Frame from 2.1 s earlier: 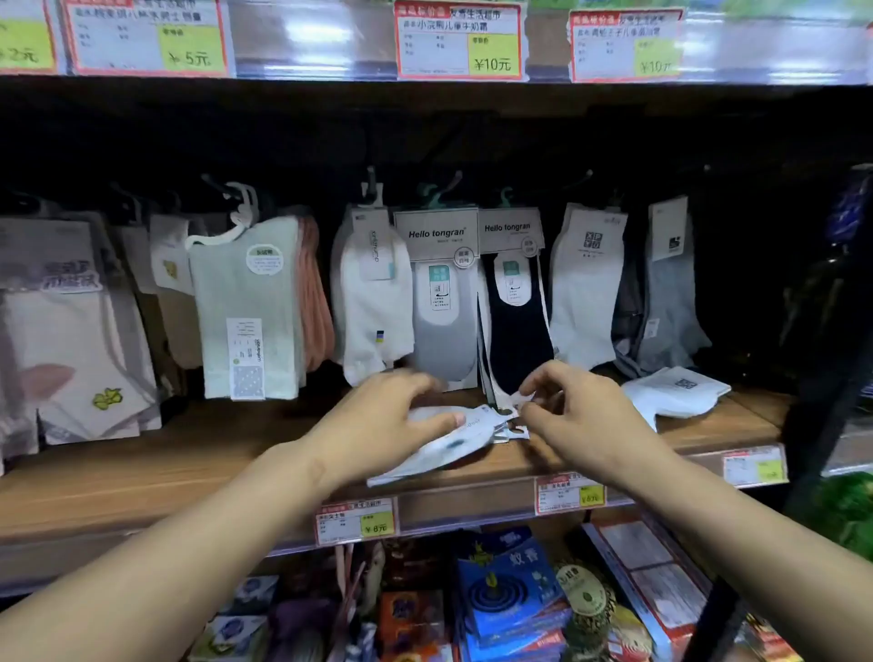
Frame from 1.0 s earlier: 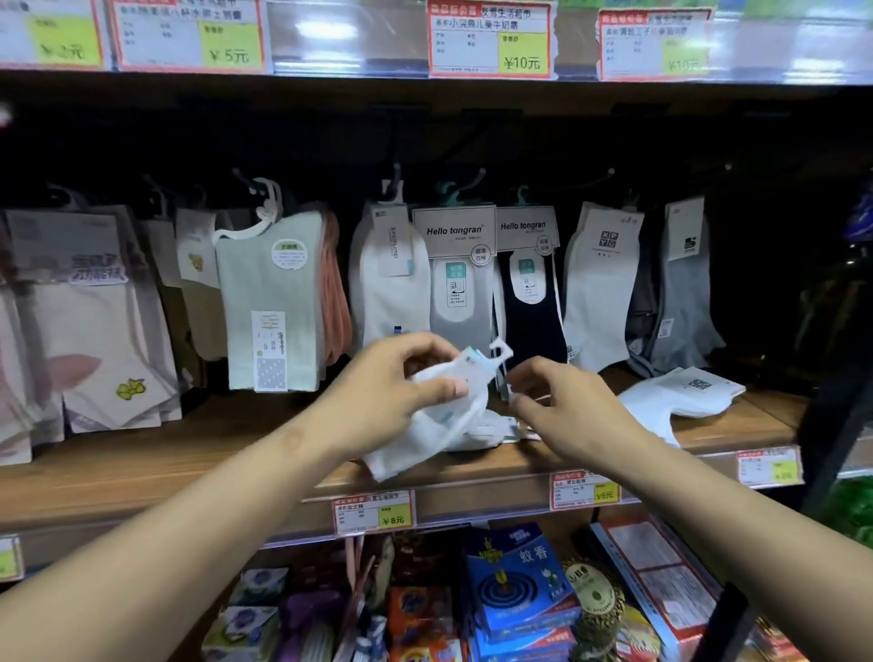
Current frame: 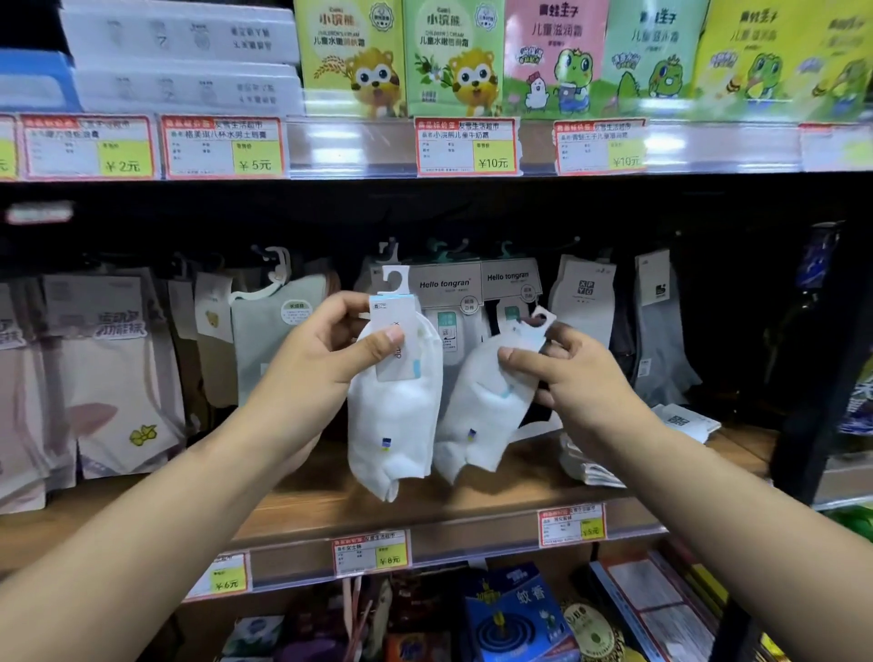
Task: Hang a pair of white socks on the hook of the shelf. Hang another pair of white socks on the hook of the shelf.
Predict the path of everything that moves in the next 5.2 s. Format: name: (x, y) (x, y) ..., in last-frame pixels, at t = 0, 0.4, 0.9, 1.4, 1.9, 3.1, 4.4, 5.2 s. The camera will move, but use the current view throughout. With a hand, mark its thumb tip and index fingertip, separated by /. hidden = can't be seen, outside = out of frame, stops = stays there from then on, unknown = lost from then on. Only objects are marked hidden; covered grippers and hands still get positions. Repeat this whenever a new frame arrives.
white ankle socks with blue-yellow mark: (394, 396) (388, 390) (392, 390) (401, 344) (407, 343) (355, 346) hidden hidden
white ankle socks with blue-yellow mark: (488, 397) (502, 405) (476, 377) (484, 387) (480, 406) (409, 352) (384, 341) (384, 341)
left hand: (400, 331)/(396, 312) (385, 326)/(387, 305) (388, 331)/(385, 306) (395, 284)/(384, 272) (381, 289)/(372, 282) (303, 288)/(324, 279) (331, 321)/(356, 325) (493, 378)/(497, 371)
right hand: (502, 357)/(512, 331) (502, 321)/(505, 291) (481, 352)/(488, 322) (486, 358)/(485, 342) (473, 374)/(470, 359) (420, 309)/(423, 266) (417, 352)/(420, 319) (525, 382)/(530, 339)

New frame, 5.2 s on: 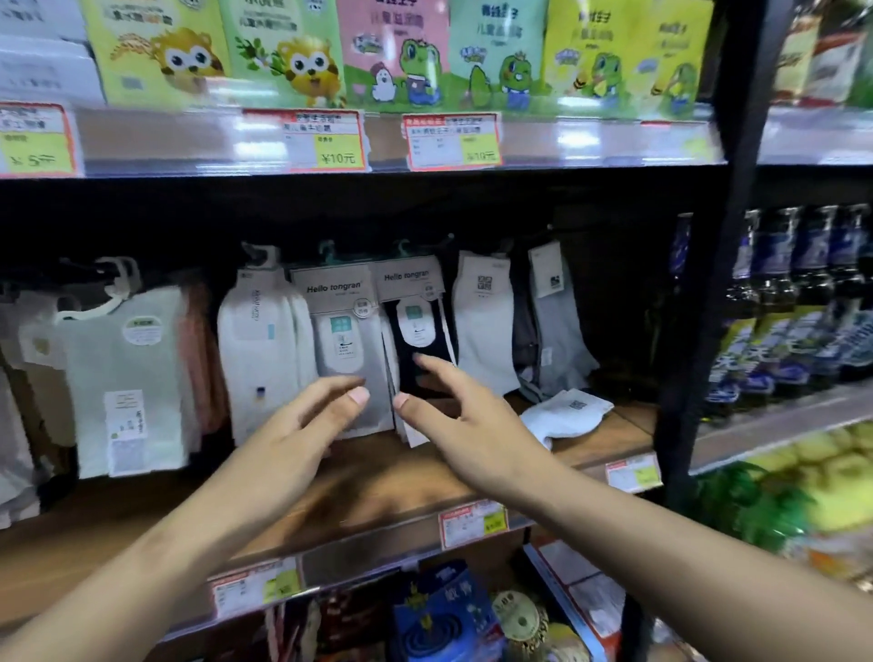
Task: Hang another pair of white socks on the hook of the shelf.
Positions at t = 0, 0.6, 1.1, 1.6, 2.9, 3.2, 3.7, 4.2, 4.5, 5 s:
white socks with square-logo label: (562, 426) (562, 426) (562, 426) (504, 438) (495, 374) (478, 340) (470, 342) (474, 344) (460, 349) (460, 349)
white socks with square-logo label: (563, 414) (563, 414) (534, 431) (529, 439) (601, 433) (607, 440) (599, 456) (568, 436) (537, 385) (509, 339)
left hand: (359, 387)/(376, 377) (517, 400)/(501, 381) (529, 408)/(511, 408) (512, 388)/(509, 407) (514, 298)/(502, 290) (505, 280)/(487, 270) (474, 286)/(471, 273) (468, 307)/(474, 300) (451, 322)/(458, 320) (330, 320)/(360, 332)
right hand: (400, 387)/(414, 340) (550, 392)/(568, 375) (545, 408)/(593, 394) (546, 400)/(568, 344) (603, 367)/(604, 339) (608, 379)/(606, 351) (598, 398)/(592, 372) (574, 369)/(565, 354) (549, 315)/(539, 305) (519, 292)/(514, 278)

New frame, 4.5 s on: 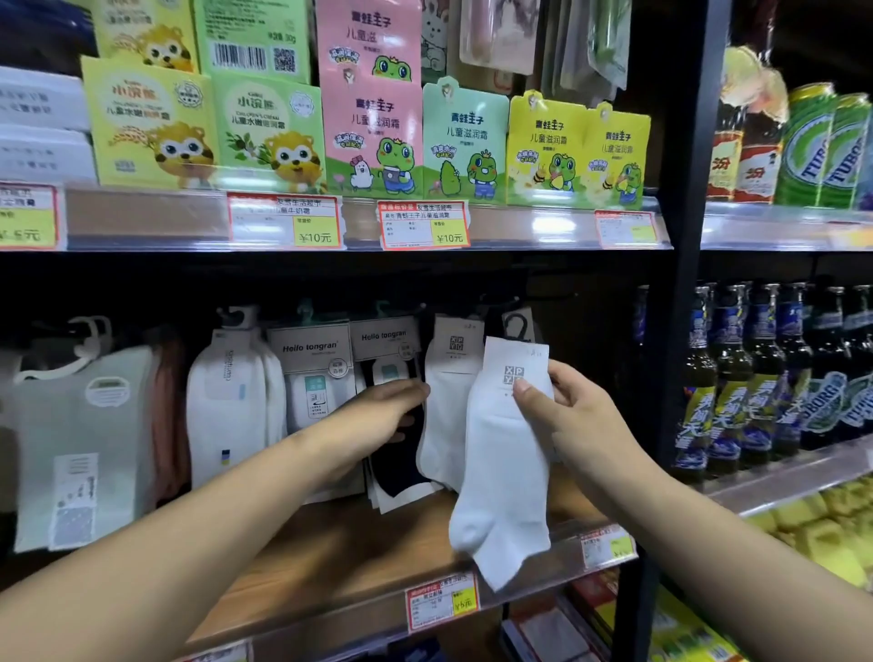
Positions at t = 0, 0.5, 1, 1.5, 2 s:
white socks with square-logo label: (503, 459) (481, 406) (466, 404) (463, 405) (454, 405)
left hand: (426, 385)/(434, 382) (305, 384)/(334, 396) (269, 396)/(304, 409) (252, 409)/(287, 425) (262, 411)/(296, 427)
right hand: (520, 383)/(511, 372) (493, 357)/(489, 343) (465, 342)/(483, 333) (475, 386)/(485, 397) (469, 417)/(473, 415)

